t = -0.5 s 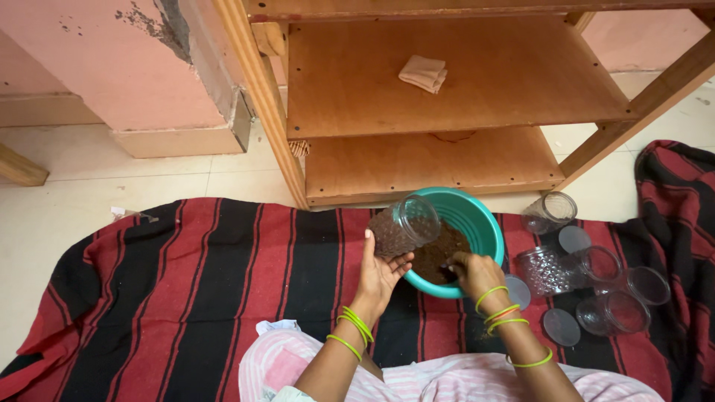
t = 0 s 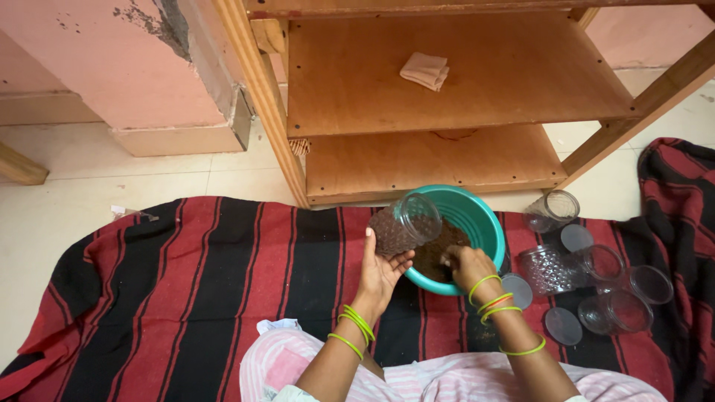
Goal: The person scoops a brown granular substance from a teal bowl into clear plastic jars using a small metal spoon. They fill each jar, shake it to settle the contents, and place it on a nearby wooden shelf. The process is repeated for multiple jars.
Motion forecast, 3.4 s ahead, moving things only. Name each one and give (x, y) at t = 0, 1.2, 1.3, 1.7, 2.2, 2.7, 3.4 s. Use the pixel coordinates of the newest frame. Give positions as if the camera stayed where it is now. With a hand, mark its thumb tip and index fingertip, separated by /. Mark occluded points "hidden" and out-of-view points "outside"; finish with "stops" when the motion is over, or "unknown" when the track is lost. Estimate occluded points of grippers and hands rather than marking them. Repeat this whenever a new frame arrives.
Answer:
clear plastic jar with brown granules: (403, 226) (404, 225) (404, 225) (405, 225) (401, 224) (382, 228) (397, 235)
small metal spoon: (445, 259) (467, 231) (473, 224) (459, 203) (425, 221) (467, 224) (451, 246)
left hand: (367, 232)/(400, 235) (366, 231)/(400, 233) (367, 232)/(399, 234) (368, 232)/(400, 235) (364, 232)/(400, 232) (353, 237)/(406, 233) (358, 233)/(394, 226)
right hand: (454, 262)/(445, 257) (489, 222)/(481, 219) (498, 215)/(490, 212) (487, 198)/(480, 191) (452, 229)/(443, 217) (492, 229)/(487, 221) (468, 250)/(461, 240)

